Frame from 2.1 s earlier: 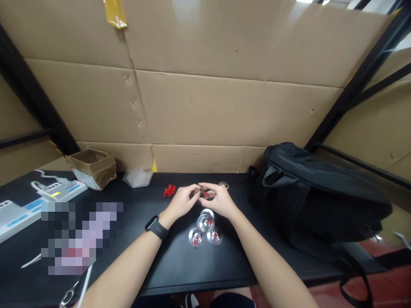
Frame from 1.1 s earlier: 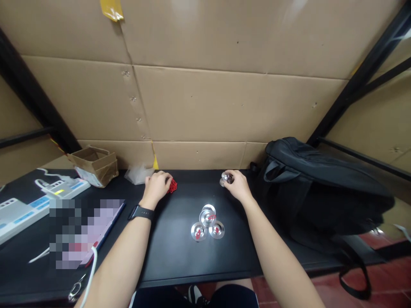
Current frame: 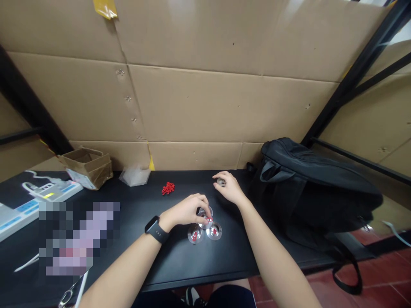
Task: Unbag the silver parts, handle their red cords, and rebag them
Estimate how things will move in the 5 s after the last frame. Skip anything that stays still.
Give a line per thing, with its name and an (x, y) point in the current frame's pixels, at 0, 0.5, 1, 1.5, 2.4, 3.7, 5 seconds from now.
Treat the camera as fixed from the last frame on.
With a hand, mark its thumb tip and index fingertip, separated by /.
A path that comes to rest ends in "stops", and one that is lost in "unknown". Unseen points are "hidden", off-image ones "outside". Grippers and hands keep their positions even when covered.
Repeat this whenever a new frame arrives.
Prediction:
silver disc: (205, 217) (199, 192) (199, 188) (201, 189) (221, 182) (221, 182) hidden
silver disc: hidden (203, 219) (203, 219) (203, 219) (203, 219) (201, 192) (221, 180)
red cord: (208, 219) (199, 187) (202, 185) (199, 188) (169, 184) hidden hidden
red cord: hidden (204, 220) (204, 220) (204, 220) (204, 220) (200, 191) (164, 184)
left hand: (210, 225)/(212, 220) (199, 188)/(200, 188) (194, 181)/(197, 177) (199, 188)/(201, 189) (168, 184)/(168, 185) (198, 189)/(198, 191) (164, 184)/(164, 184)
right hand: (216, 184)/(212, 179) (200, 201)/(197, 189) (199, 197)/(197, 182) (197, 199)/(199, 182) (222, 184)/(221, 178) (198, 207)/(195, 186) (220, 182)/(219, 175)

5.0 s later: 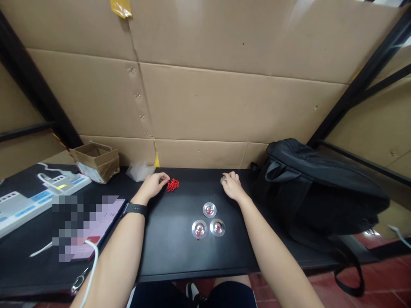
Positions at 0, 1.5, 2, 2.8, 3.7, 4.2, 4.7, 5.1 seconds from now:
silver disc: (209, 210) (208, 202) (204, 187) (222, 175) (224, 181) stops
silver disc: (200, 229) (200, 229) (200, 229) (200, 229) (202, 229) (202, 196) (202, 188) (203, 186)
red cord: (210, 211) (208, 202) (202, 187) (178, 174) hidden hidden hidden hidden
red cord: (199, 232) (199, 232) (199, 232) (199, 232) (201, 231) (201, 192) (204, 187) (202, 186)
left hand: (169, 180)/(169, 181) (206, 201)/(208, 202) (200, 188)/(201, 185) (176, 176)/(176, 171) (199, 239)/(208, 229) (200, 194)/(203, 194) (196, 179)/(199, 178) (203, 188)/(205, 188)
right hand: (224, 181)/(223, 174) (220, 183)/(214, 177) (201, 196)/(201, 183) (217, 179)/(219, 171) (224, 179)/(225, 175) (202, 205)/(199, 192) (203, 197)/(202, 186) (203, 196)/(201, 180)

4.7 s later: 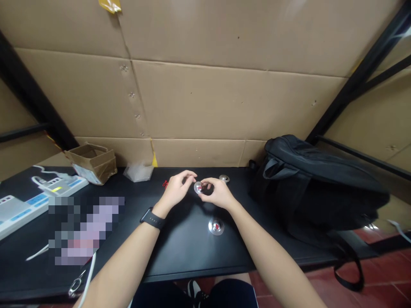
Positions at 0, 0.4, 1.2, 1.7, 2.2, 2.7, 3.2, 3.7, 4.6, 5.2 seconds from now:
silver disc: (200, 187) (201, 185) (225, 178) (224, 179) (224, 180) (223, 180) (224, 178) (224, 178) (224, 178) hidden
silver disc: (216, 226) (216, 226) (216, 226) (216, 226) (214, 221) (202, 195) (201, 193) (203, 187) (205, 183) (224, 179)
red cord: (202, 187) (200, 185) (168, 180) hidden hidden hidden hidden hidden hidden hidden
red cord: (218, 228) (218, 228) (218, 228) (218, 228) (216, 218) (202, 191) (202, 189) (202, 183) (199, 182) (172, 181)
left hand: (194, 178)/(197, 177) (201, 188)/(203, 187) (168, 179)/(167, 180) (190, 190)/(193, 186) (217, 217)/(218, 219) (203, 191)/(204, 193) (202, 190)/(202, 191) (201, 185)/(200, 185) (199, 183)/(201, 182) (170, 179)/(174, 180)
right hand: (201, 196)/(200, 185) (201, 195)/(199, 179) (223, 183)/(225, 177) (223, 181)/(224, 176) (224, 186)/(224, 177) (225, 182)/(222, 180) (202, 202)/(200, 185) (201, 194)/(198, 181) (202, 190)/(205, 172) (225, 180)/(224, 176)

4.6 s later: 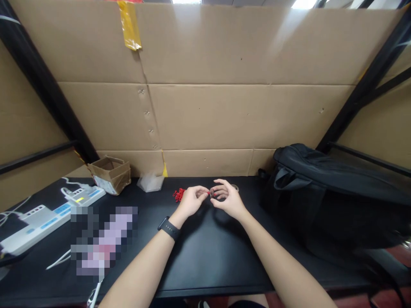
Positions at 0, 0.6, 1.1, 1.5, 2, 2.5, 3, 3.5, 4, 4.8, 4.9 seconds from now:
silver disc: (215, 193) (233, 188) (233, 189) (230, 191) stops
red cord: (209, 192) (181, 191) hidden hidden hidden hidden hidden hidden hidden hidden hidden
left hand: (208, 194)/(210, 192) (180, 189)/(183, 190) (172, 192)/(179, 190) (174, 188)/(179, 187) (181, 188)/(182, 186) (180, 188)/(181, 185) (179, 189)/(180, 187) (187, 206)/(178, 184) (186, 207)/(180, 187) (191, 195)/(195, 196) (193, 195)/(195, 197)
right hand: (212, 201)/(214, 182) (234, 190)/(233, 186) (234, 194)/(231, 189) (231, 196)/(230, 190) (229, 196)/(229, 186) (231, 194)/(233, 182) (229, 196)/(230, 186) (226, 200)/(238, 185) (226, 201)/(236, 186) (230, 195)/(229, 188) (230, 194)/(229, 189)

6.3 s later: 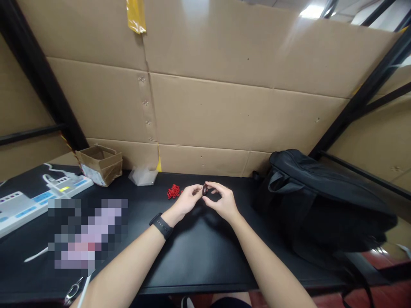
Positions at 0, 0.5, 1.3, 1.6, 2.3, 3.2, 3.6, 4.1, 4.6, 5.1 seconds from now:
silver disc: (205, 190) (205, 189) (205, 190) (206, 190) (205, 190) (202, 194) (206, 199) stops
red cord: (202, 190) (203, 189) (202, 190) (204, 191) (204, 191) (205, 194) (207, 199) (209, 196) stops
left hand: (207, 190)/(209, 191) (205, 190)/(206, 189) (207, 191)/(207, 190) (207, 192)/(207, 190) (206, 192)/(205, 190) (206, 196)/(207, 193) (206, 200)/(208, 199) (174, 189)/(176, 188) (174, 186)/(175, 189) (175, 192)/(178, 191)
right hand: (206, 198)/(205, 183) (205, 197)/(206, 184) (205, 198)/(205, 185) (204, 197)/(206, 186) (203, 197)/(205, 188) (208, 193)/(207, 195) (210, 193)/(208, 195) (214, 190)/(213, 190) (223, 195)/(222, 188) (224, 196)/(222, 187)

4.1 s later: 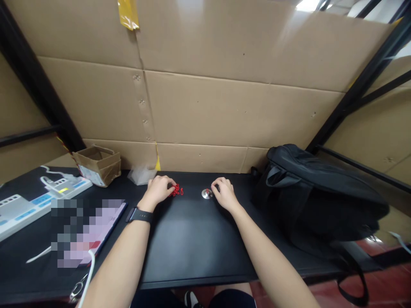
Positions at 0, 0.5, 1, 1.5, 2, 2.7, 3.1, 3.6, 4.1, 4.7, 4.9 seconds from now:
silver disc: hidden (223, 187) (224, 187) (216, 182) (205, 186) (205, 187) (206, 189) (204, 191) (204, 192) (202, 195) (201, 195)
red cord: hidden hidden (179, 189) (194, 182) (202, 186) (202, 188) (205, 187) (205, 189) (206, 191) stops
left hand: (173, 188)/(175, 187) (174, 184)/(175, 187) (175, 190)/(178, 189) (193, 184)/(195, 183) (207, 189)/(207, 186) (204, 189)/(203, 188) (205, 189)/(206, 185) (205, 191)/(207, 190) (204, 193)/(209, 192) (204, 198)/(207, 194) (206, 196)/(207, 194)
right hand: (214, 187)/(213, 187) (222, 192)/(221, 184) (224, 192)/(221, 184) (214, 189)/(213, 177) (204, 195)/(205, 180) (202, 194)/(208, 189) (208, 189)/(206, 187) (208, 190)/(207, 193) stops

